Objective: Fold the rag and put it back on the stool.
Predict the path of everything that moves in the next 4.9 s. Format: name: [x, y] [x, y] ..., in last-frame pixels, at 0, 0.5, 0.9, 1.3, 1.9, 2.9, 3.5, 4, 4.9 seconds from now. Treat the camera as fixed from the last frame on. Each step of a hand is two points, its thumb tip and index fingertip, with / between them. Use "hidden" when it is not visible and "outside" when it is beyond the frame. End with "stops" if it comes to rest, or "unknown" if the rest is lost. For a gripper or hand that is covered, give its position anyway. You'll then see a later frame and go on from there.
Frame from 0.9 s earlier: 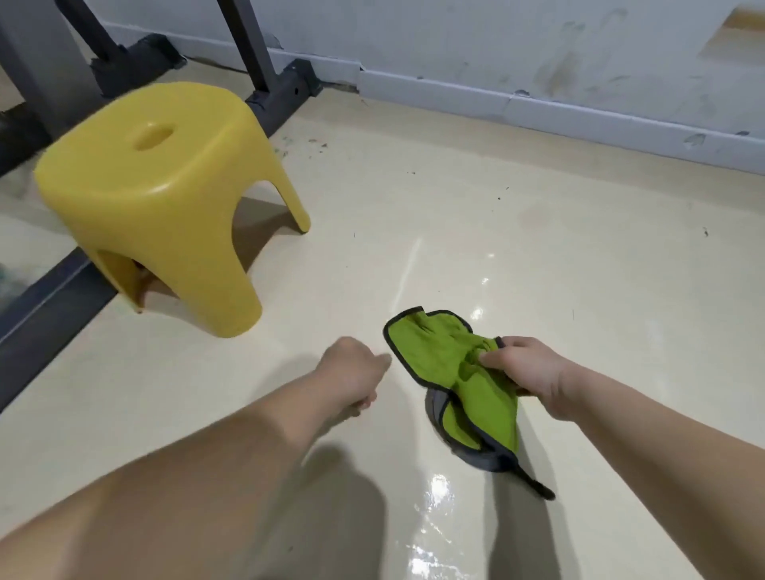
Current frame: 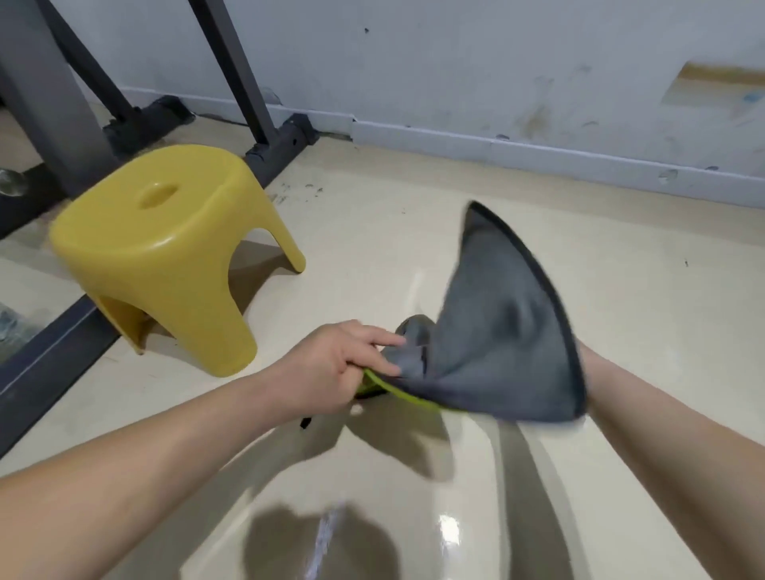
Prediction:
green and gray rag: [490, 341] [419, 321] [424, 288] [435, 290] [427, 325] [406, 407] [409, 429] [411, 418] [280, 256]
left hand: [345, 362]/[391, 372] [325, 280]/[334, 292] [324, 234]/[350, 235] [356, 254]/[336, 212] [316, 286]/[313, 280] [330, 358]/[332, 366] [362, 403]/[335, 395] [392, 381]/[398, 383] [263, 228]/[268, 216]
right hand: [500, 341]/[486, 341] [509, 274]/[501, 280] [546, 238]/[526, 246] [542, 246]/[549, 251] [536, 286]/[544, 284] [488, 390]/[476, 393] [459, 413]/[474, 424] [424, 374]/[437, 373] [293, 204]/[277, 227]

